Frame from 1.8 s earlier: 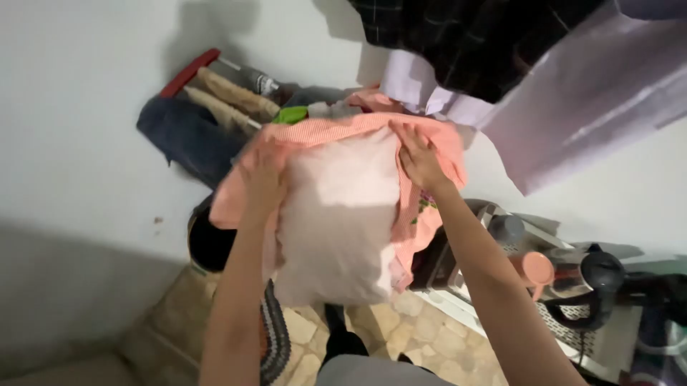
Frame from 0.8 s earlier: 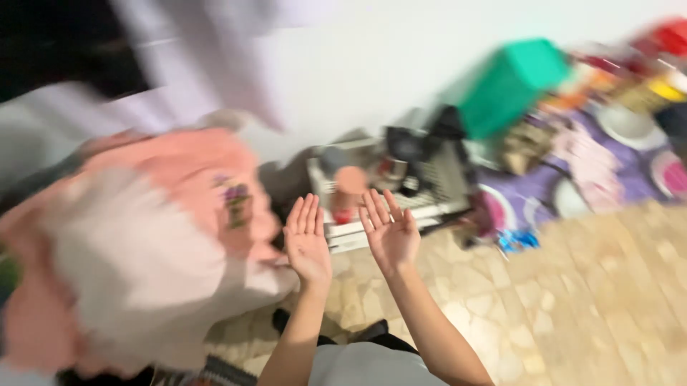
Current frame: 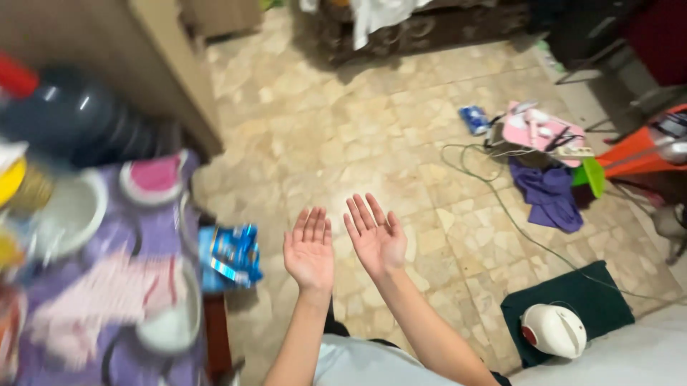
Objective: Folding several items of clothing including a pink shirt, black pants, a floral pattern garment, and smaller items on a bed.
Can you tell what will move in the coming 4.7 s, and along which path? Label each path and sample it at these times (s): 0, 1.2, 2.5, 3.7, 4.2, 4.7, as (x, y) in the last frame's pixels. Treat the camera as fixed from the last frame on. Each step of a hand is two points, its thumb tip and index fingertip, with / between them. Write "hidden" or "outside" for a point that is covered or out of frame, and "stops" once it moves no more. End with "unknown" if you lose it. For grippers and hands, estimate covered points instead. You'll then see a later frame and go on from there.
left hand: (284, 230)/(305, 209) (390, 63)/(400, 58) outside outside outside outside
right hand: (389, 210)/(367, 193) (507, 84)/(492, 74) outside outside outside outside

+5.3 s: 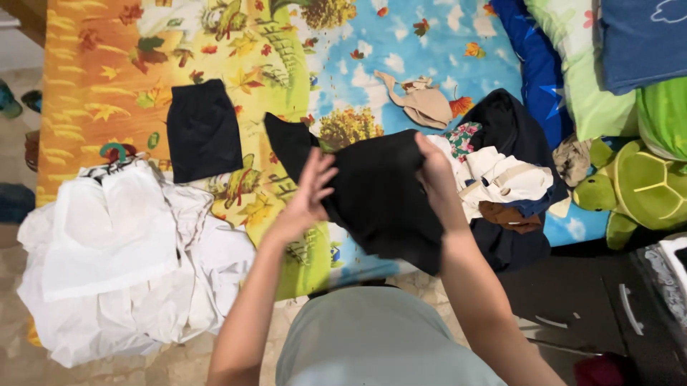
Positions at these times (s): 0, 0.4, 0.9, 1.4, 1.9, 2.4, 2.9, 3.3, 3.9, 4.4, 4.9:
black garment: (376, 193) (312, 141) (271, 82) (327, 162) (415, 160) (595, 290) outside outside outside outside outside
left hand: (326, 207)/(311, 147) (294, 129)/(286, 116) (224, 2)/outside (243, 105)/(303, 106) (371, 91)/(379, 82) (594, 201)/(597, 176) outside outside outside outside (611, 354)/(626, 357)
right hand: (419, 135)/(409, 139) (378, 125)/(363, 104) (322, 158)/(318, 147) (419, 67)/(390, 61) (565, 153)/(541, 131) outside outside outside outside outside outside

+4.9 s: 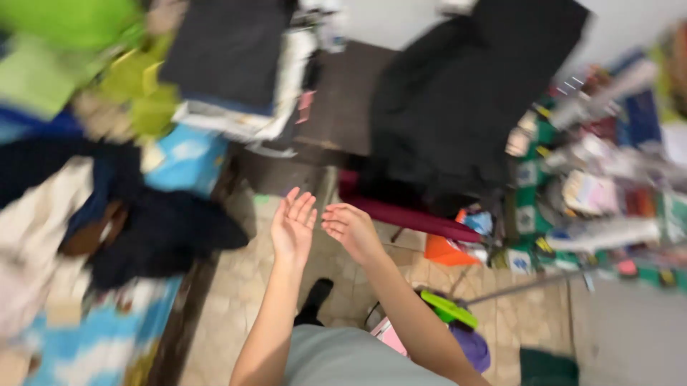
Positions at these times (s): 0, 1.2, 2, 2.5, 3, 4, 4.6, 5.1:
green floral top with red trim: hidden outside outside outside (20, 224) outside outside outside
bunch of small white, blue and brown clothes: (54, 231) (54, 231) (15, 259) outside (2, 299) outside stops
left hand: (280, 202)/(295, 190) (0, 374)/(10, 357) (16, 334)/outside outside (6, 336)/outside outside outside outside
right hand: (339, 212)/(332, 209) (96, 258)/(105, 246) (20, 235)/outside outside (26, 250)/(26, 227) outside outside (18, 357)/outside

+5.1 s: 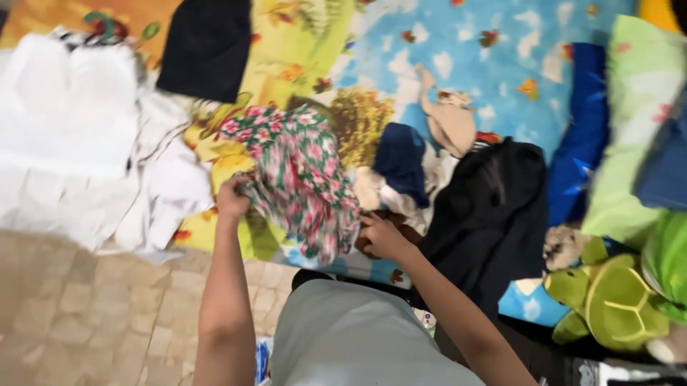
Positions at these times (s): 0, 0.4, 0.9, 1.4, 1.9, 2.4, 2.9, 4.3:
green floral top with red trim: (301, 172) (266, 171) (281, 168) (290, 172) (343, 144) (228, 161) (230, 161) (353, 63)
left hand: (251, 191)/(250, 176) (249, 224)/(240, 212) (265, 185)/(268, 175) (291, 170)/(291, 164) (265, 94)/(227, 63) (192, 87)/(176, 84) (173, 125)/(169, 110) outside
right hand: (368, 245)/(361, 236) (300, 212)/(303, 202) (333, 218)/(331, 214) (353, 204)/(361, 202) (469, 105)/(477, 80) (385, 125)/(392, 86) (323, 103)/(316, 73) (542, 100)/(559, 98)

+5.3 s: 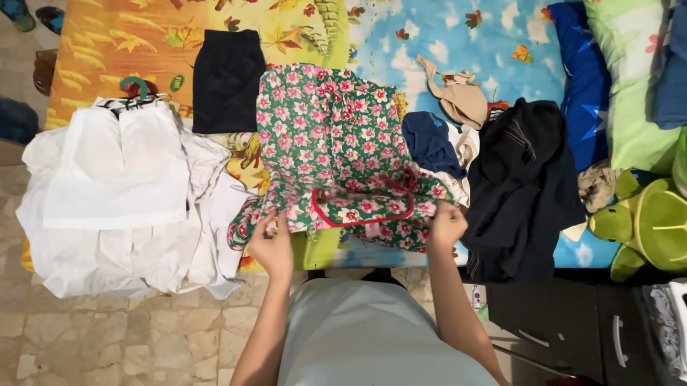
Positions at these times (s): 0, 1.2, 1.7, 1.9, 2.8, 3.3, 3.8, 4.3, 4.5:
green floral top with red trim: (333, 150) (571, 270) outside outside outside outside outside stops
green floral shorts: (392, 234) (392, 234) (392, 234) (392, 234) (392, 234) (392, 234) (392, 234) (456, 285) (457, 280)
left hand: (280, 218)/(275, 211) (561, 283)/(601, 254) outside outside outside outside outside/(561, 355) (400, 282)/(396, 255) (385, 260)/(378, 240)
right hand: (444, 205)/(437, 206) (490, 309)/(539, 303) outside outside outside outside outside (427, 291)/(434, 295) (437, 295)/(441, 295)

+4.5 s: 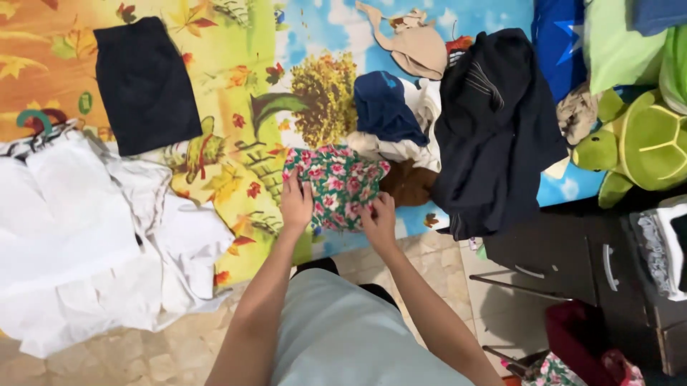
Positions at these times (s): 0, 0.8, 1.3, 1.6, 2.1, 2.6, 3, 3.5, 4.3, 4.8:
green floral shorts: (336, 186) (343, 197) (349, 197) (350, 196) (348, 209) (392, 208) (372, 160) (292, 104) (293, 123) (285, 135)
left hand: (309, 185)/(297, 167) (279, 172)/(279, 165) (310, 207)/(313, 186) (315, 200)/(316, 183) (336, 157)/(337, 140) (342, 117)/(348, 86) outside outside (161, 23)/(177, 14) (154, 30)/(142, 10)
right hand: (361, 205)/(367, 204) (371, 229)/(363, 216) (321, 253)/(323, 231) (356, 231)/(367, 229) (408, 235)/(418, 233) (498, 225)/(509, 216) (612, 165)/(626, 162) (445, 105)/(445, 95) (451, 69)/(426, 63) (444, 113)/(453, 120)

